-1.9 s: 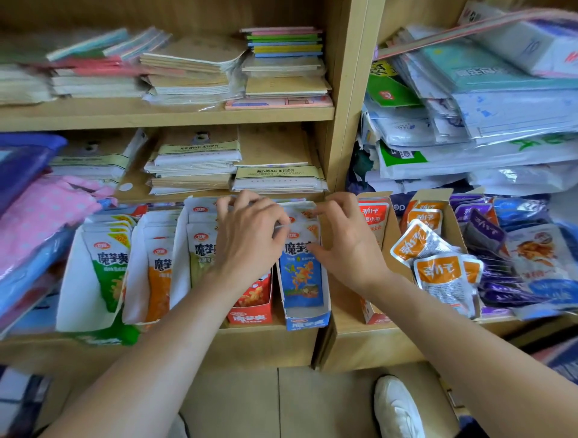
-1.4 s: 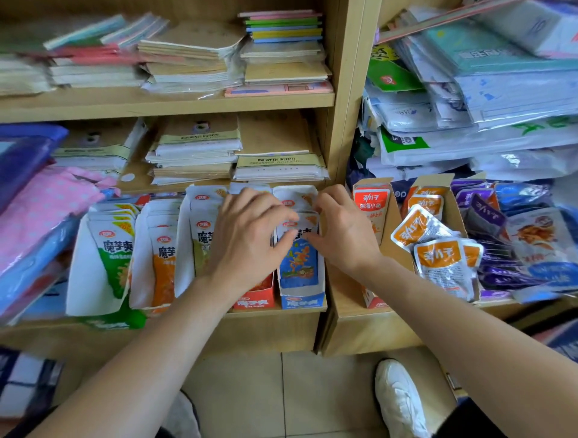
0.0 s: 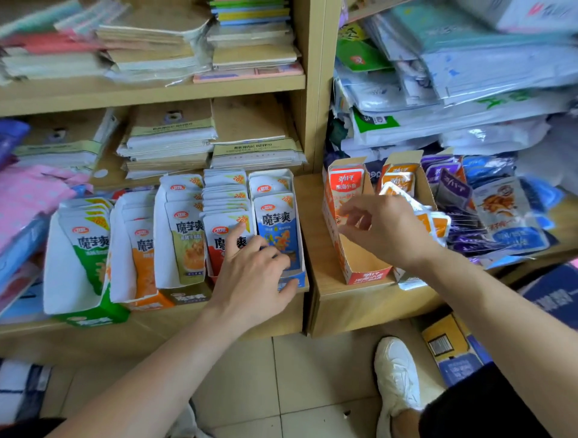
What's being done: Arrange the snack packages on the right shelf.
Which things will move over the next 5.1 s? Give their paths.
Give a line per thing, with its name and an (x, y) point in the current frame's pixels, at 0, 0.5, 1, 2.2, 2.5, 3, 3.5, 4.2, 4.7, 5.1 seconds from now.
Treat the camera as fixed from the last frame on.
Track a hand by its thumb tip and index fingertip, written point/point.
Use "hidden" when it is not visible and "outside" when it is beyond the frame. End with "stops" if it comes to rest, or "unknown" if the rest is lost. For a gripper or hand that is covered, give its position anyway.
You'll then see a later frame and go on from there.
orange and silver snack packet: (424, 226) (424, 226) (429, 243) (468, 215) (469, 213) (510, 205) (520, 196) (446, 220) (457, 214) (484, 199)
orange and silver snack packet: (440, 229) (440, 229) (440, 229) (440, 229) (440, 229) (440, 229) (443, 200) (431, 208) (448, 211) (455, 214)
orange and silver snack packet: (400, 199) (400, 199) (400, 199) (404, 206) (406, 195) (421, 193) hidden hidden hidden hidden
left hand: (296, 276)/(280, 271) (360, 283)/(356, 256) (365, 272)/(358, 270) (390, 207)/(390, 195) (387, 193)/(393, 181) (432, 214)/(436, 190) (413, 177)/(420, 170) (430, 197)/(428, 181) (449, 193)/(435, 173) (436, 197)/(434, 178)
right hand: (340, 225)/(341, 216) (388, 277)/(384, 254) (429, 243)/(433, 212) (467, 206)/(477, 197) (469, 207)/(486, 191) (517, 202)/(538, 193) (529, 190)/(532, 183) (447, 207)/(467, 195) (432, 226)/(437, 192) (469, 211)/(457, 201)

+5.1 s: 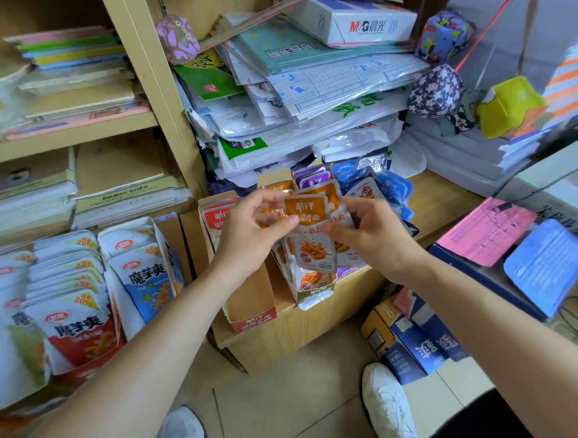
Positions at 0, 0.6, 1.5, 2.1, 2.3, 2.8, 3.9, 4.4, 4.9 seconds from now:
orange and silver snack packet: (329, 212) (338, 213) (309, 253) (306, 249) (303, 251) (299, 244) (303, 253) hidden hidden
orange and silver snack packet: (310, 231) (306, 253) (310, 269) (310, 264) (310, 266) (313, 264) hidden hidden hidden
orange and silver snack packet: hidden (281, 217) (281, 217) (281, 217) (281, 217) (281, 217) (281, 217) (281, 217) (286, 236)
left hand: (295, 216)/(289, 197) (303, 247)/(292, 240) (297, 243)/(300, 245) (287, 229)/(303, 231) (280, 229)/(286, 215) (285, 227)/(290, 225) (297, 243)/(303, 241) (282, 236)/(282, 221) (270, 219)/(269, 213)
right hand: (325, 224)/(315, 216) (350, 198)/(349, 190) (319, 246)/(314, 218) (326, 259)/(321, 248) (327, 262)/(311, 247) (326, 267)/(324, 251) (323, 260)/(319, 240) (324, 271)/(310, 259) (323, 267)/(314, 252)

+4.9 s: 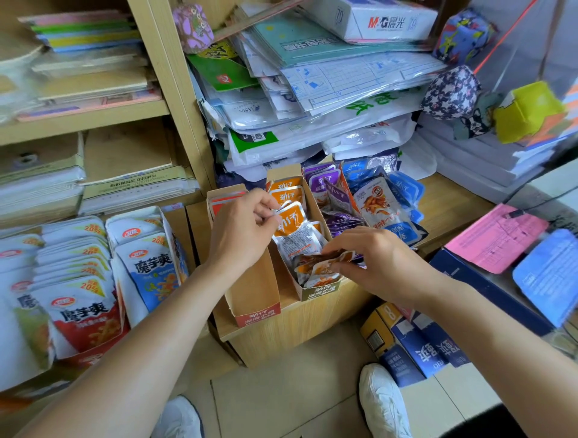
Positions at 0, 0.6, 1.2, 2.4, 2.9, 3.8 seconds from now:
orange and silver snack packet: (296, 232) (295, 213) (293, 214) (309, 232) (302, 230) (304, 239)
left hand: (279, 214)/(278, 208) (257, 213)/(272, 195) (271, 192)/(271, 200) (304, 246)/(309, 217) (282, 244)/(299, 216) (293, 268)/(304, 253)
right hand: (330, 265)/(322, 250) (330, 260)/(322, 238) (334, 269)/(326, 248) (327, 261)/(325, 206) (315, 278)/(304, 224) (327, 277)/(319, 217)

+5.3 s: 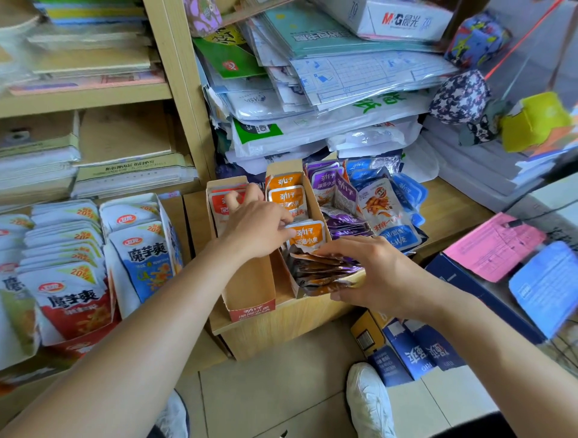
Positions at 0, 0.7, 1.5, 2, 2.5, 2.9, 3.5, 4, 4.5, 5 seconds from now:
orange and silver snack packet: (306, 237) (303, 217) (308, 230) (306, 234) hidden hidden hidden hidden hidden hidden
orange and silver snack packet: hidden hidden hidden hidden hidden hidden (298, 215) (296, 227) (297, 201) (294, 212)
left hand: (300, 225)/(295, 219) (292, 190)/(293, 192) (285, 209)/(294, 204) (277, 197)/(291, 198) (286, 212)/(307, 214) (285, 224)/(293, 234) (286, 211)/(296, 185) (293, 212)/(292, 207) (280, 174)/(277, 175) (290, 190)/(289, 183)
right hand: (330, 293)/(314, 244) (324, 271)/(316, 231) (322, 276)/(322, 243) (324, 281)/(325, 257) (324, 281)/(325, 253) (324, 280)/(323, 233) (321, 290)/(308, 247) (325, 281)/(315, 241) (323, 277)/(314, 231) (312, 277)/(309, 229)

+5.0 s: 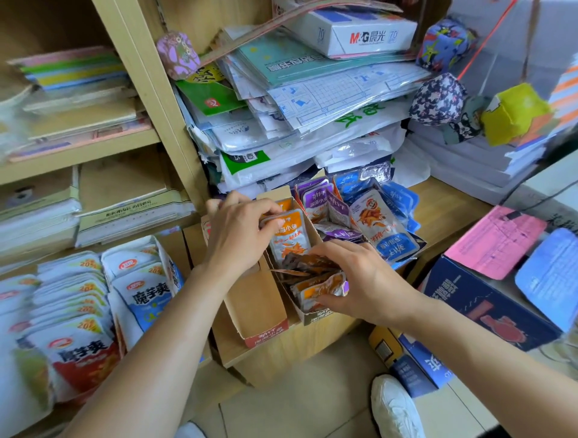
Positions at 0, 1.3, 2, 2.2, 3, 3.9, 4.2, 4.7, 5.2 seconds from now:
red cardboard snack box: (247, 280) (221, 279) (219, 272) (219, 272) (219, 272) (219, 272) (219, 272) (219, 272) (227, 261)
brown cardboard box of orange snacks: (299, 257) (297, 263) (299, 260) (298, 259) (297, 253) (286, 245) stops
orange and silver snack packet: (289, 236) (275, 227) (283, 232) hidden hidden hidden hidden hidden hidden
left hand: (282, 214)/(280, 208) (270, 216)/(268, 208) (297, 280)/(285, 254) (302, 285)/(302, 262) (311, 298)/(294, 280) (291, 310)/(296, 300) (285, 318)/(296, 305) (277, 254)/(237, 191) (287, 255)/(253, 190)
right hand: (313, 299)/(305, 251) (306, 261)/(298, 229) (316, 281)/(303, 218) (321, 289)/(306, 222) (325, 303)/(307, 255) (296, 260)/(296, 223) (290, 244)/(300, 213) (286, 250)/(301, 209) (296, 245)/(305, 211)

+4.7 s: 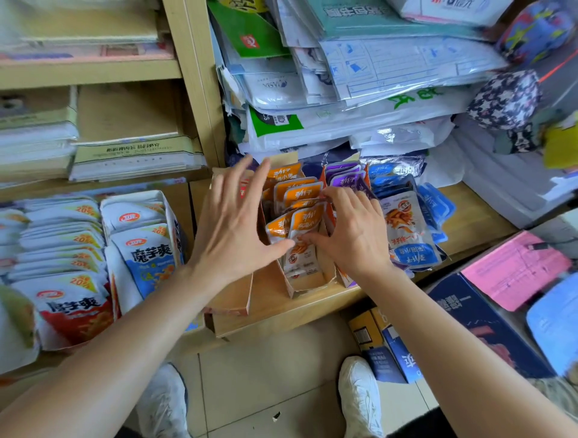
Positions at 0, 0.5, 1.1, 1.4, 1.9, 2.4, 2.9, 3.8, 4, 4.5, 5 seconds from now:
red cardboard snack box: (231, 247) (240, 238) (229, 248) stops
brown cardboard box of orange snacks: (298, 230) (301, 231) (304, 261) (306, 277) (312, 274) (312, 272) (314, 269) (315, 270) (314, 270) (316, 269) (313, 265)
left hand: (294, 240)/(265, 162) (302, 241)/(280, 163) (305, 268)/(307, 191) (303, 276)/(313, 212) (302, 267)/(313, 212) (297, 266)/(308, 214) (301, 271)/(309, 216) (304, 273)/(306, 221) (302, 277)/(306, 221) (313, 268)/(304, 217) (307, 262)/(289, 202)
right hand: (301, 234)/(327, 194) (314, 233)/(332, 199) (306, 362)/(305, 336) (323, 375)/(317, 350) (333, 313)/(345, 295) (331, 322)/(341, 330) (337, 315)/(341, 324) (338, 289)/(331, 295) (332, 283)/(323, 293) (337, 302)/(345, 302) (346, 293)/(340, 300)

